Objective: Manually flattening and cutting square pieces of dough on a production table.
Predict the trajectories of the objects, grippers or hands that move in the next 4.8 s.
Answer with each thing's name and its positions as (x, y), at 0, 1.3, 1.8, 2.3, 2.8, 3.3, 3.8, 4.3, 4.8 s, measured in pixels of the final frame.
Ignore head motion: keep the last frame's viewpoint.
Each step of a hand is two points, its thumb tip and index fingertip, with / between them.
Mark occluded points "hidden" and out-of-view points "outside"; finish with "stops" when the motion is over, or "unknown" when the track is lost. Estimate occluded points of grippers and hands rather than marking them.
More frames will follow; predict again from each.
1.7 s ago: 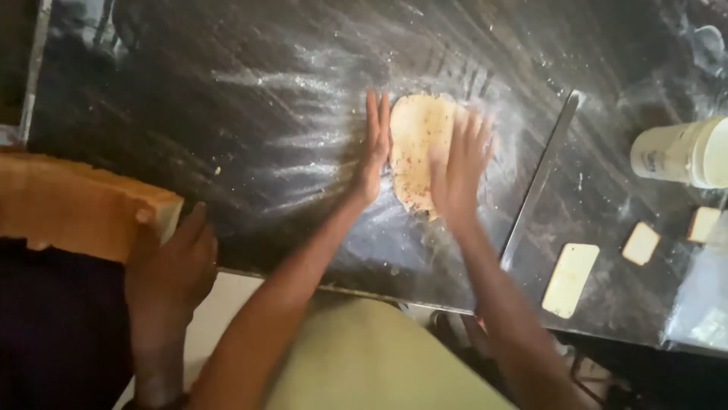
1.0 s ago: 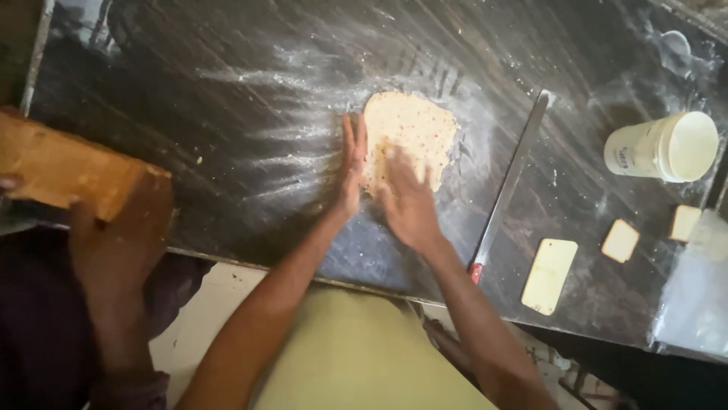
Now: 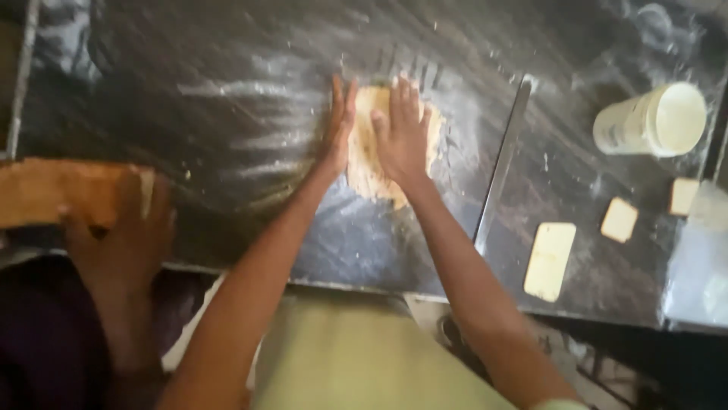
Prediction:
slab of red-speckled dough: (394, 143) (423, 151) (428, 150) (407, 136) (417, 129) (392, 132) (385, 139) (385, 132) (399, 146)
left hand: (349, 110)/(352, 79) (434, 148)/(438, 114) (440, 147)/(424, 115) (460, 151)/(451, 109) (443, 172)/(435, 133) (350, 85)/(335, 50) (333, 90)/(314, 55) (318, 118)/(299, 79) (392, 106)/(382, 68)
right hand: (375, 114)/(395, 84) (426, 267)/(404, 230) (507, 229)/(508, 208) (511, 196)/(510, 173) (435, 77)/(393, 60) (389, 96)/(410, 58) (352, 29)/outside (334, 65)/(357, 35) (345, 275)/(324, 235)

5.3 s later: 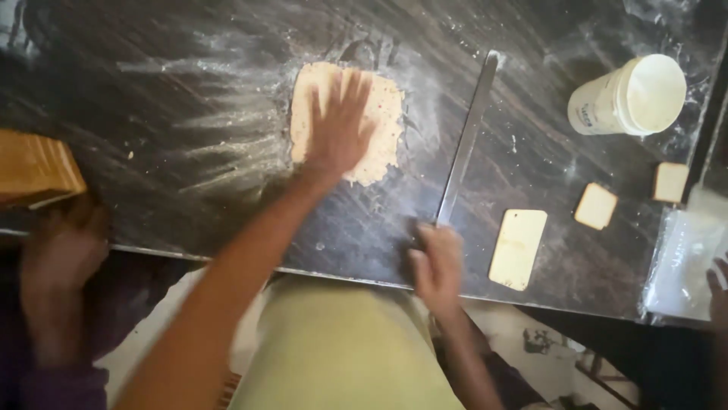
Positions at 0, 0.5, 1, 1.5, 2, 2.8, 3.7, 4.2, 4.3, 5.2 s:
pale yellow plastic dough scraper: (518, 248) (513, 256) (456, 124) (361, 54) (378, 56) (427, 151) (419, 177) (348, 207) (352, 185) (466, 194)
slab of red-speckled dough: (347, 122) (349, 131) (341, 139) (333, 121) (326, 110) (338, 120) (335, 125) (335, 128) (336, 127) (315, 113)
left hand: (379, 116)/(369, 76) (390, 122)/(366, 82) (337, 140)/(313, 95) (338, 137)/(325, 89) (368, 173)/(374, 133) (373, 158)/(379, 123) (375, 140)/(381, 105) (354, 127)/(368, 96) (353, 128)/(368, 97) (248, 75)/(248, 37)
right hand: (416, 253)/(421, 230) (490, 279)/(536, 261) (468, 155)/(477, 142) (383, 77)/(382, 67) (396, 82)/(394, 73) (434, 153)/(443, 140) (408, 178)/(418, 168) (366, 212)/(355, 194) (362, 200)/(354, 183) (443, 206)/(461, 206)

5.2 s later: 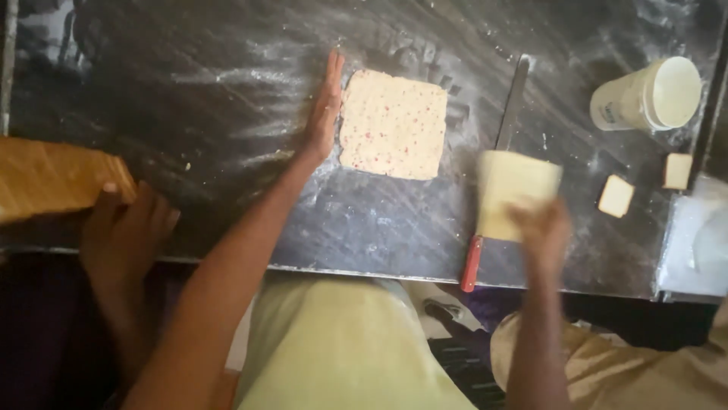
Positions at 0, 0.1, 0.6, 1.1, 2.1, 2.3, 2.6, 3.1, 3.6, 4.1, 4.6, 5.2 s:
pale yellow plastic dough scraper: (518, 196) (546, 211) (540, 217) (540, 217) (540, 217) (540, 217) (540, 217) (572, 205) (469, 117) (515, 185) (546, 277) (506, 102)
slab of red-speckled dough: (394, 125) (385, 122) (369, 109) (359, 104) (365, 122) (370, 130) (402, 132) (434, 122) (444, 115) (445, 122) (429, 125) (440, 123)
left hand: (334, 92)/(328, 54) (330, 94)/(320, 54) (316, 82)/(298, 47) (307, 73)/(291, 39) (250, 134)/(240, 95) (292, 147)/(281, 111) (384, 149)/(380, 115) (474, 175)/(483, 139) (477, 181)/(476, 147) (500, 154)/(496, 112) (510, 115)/(501, 84) (453, 162)/(446, 120)
right hand: (511, 209)/(528, 208) (545, 216)/(561, 202) (351, 98)/(389, 67) (380, 14)/outside (297, 83)/(321, 48) (311, 123)/(334, 90) (395, 137)/(404, 104) (564, 209)/(600, 206) (487, 128)/(491, 128) (532, 189)/(531, 189) (564, 283)/(561, 282) (537, 122)/(535, 104)

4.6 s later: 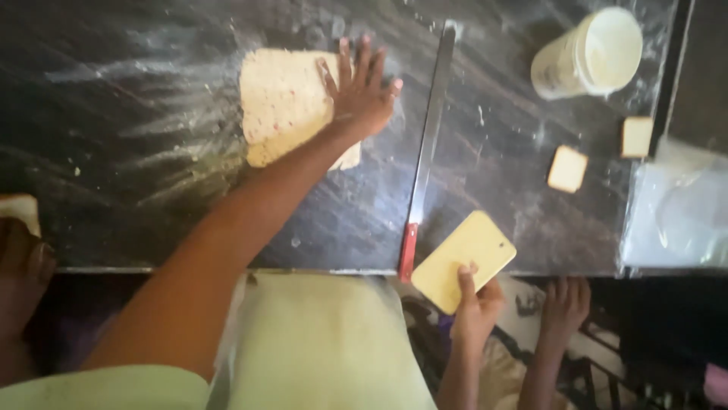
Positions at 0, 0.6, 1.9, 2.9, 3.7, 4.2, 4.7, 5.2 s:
pale yellow plastic dough scraper: (464, 261) (391, 75) (301, 201) (242, 160) (351, 102) (203, 126) (455, 130) (432, 139)
slab of red-speckled dough: (301, 108) (295, 107) (257, 116) (257, 116) (257, 116) (257, 116) (257, 116) (266, 118)
left hand: (396, 90)/(386, 52) (325, 150)/(308, 103) outside (197, 346)/(195, 337) (3, 268)/(36, 238) outside/(43, 213) (134, 327)/(156, 307) (195, 73)/(181, 35)
right hand: (465, 271)/(465, 269) (407, 98)/(401, 76) (323, 204)/(317, 195) (267, 178)/(268, 173) (329, 121)/(342, 118) (214, 130)/(226, 126) (459, 131)/(459, 124) (280, 80)/(321, 38)

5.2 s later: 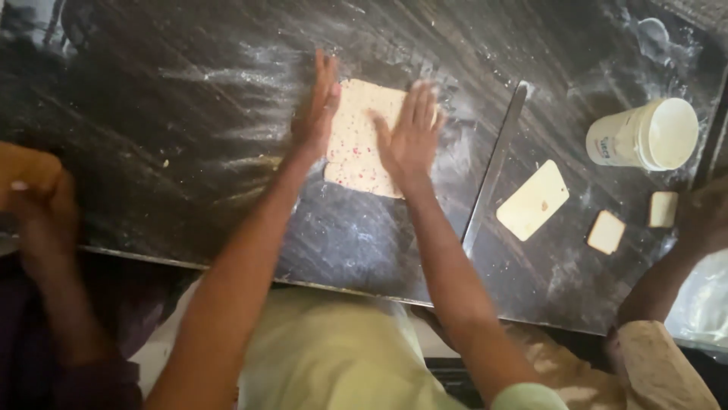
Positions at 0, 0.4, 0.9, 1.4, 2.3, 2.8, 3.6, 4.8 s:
slab of red-speckled dough: (379, 139) (373, 128) (370, 122) (364, 111) (368, 113) (368, 126) (366, 108) (393, 121)
left hand: (335, 91)/(322, 56) (327, 84)/(305, 52) (300, 101)/(290, 69) (294, 112)/(276, 77) (308, 130)/(294, 94) (316, 90)/(307, 53) (306, 77)/(294, 33) (371, 197)/(371, 160)
right hand: (394, 107)/(439, 79) (362, 66)/(396, 36) (328, 38)/outside (311, 70)/(333, 30) (326, 176)/(333, 137) (328, 133)/(342, 100) (352, 64)/(397, 36) (375, 199)/(388, 165)

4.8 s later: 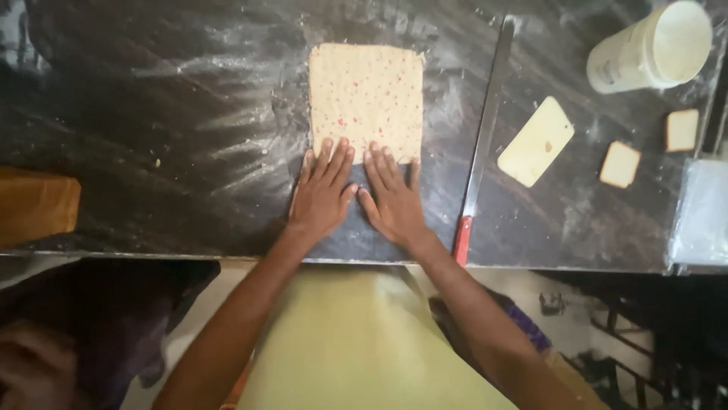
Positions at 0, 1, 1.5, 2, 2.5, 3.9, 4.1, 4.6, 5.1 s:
pale yellow plastic dough scraper: (536, 141) (536, 141) (536, 141) (536, 141) (536, 141) (354, 29) (348, 56) (372, 10) (438, 92)
slab of red-speckled dough: (366, 104) (391, 115) (350, 109) (323, 117) (346, 119) (346, 117) (346, 117) (346, 117) (355, 107)
left hand: (357, 187)/(351, 148) (377, 193)/(371, 156) (230, 241)/(207, 211) (218, 201)/(201, 165) (303, 198)/(294, 161) (297, 191)/(268, 156) (241, 221)/(212, 191) (267, 147)/(252, 106) (388, 110)/(395, 68)
right hand: (360, 189)/(370, 151) (440, 128)/(459, 84) (311, 95)/(338, 52) (267, 124)/(278, 81) (312, 201)/(315, 160) (393, 38)/(384, 29) (395, 65)/(384, 55) (405, 43)/(404, 34) (432, 108)/(441, 104)

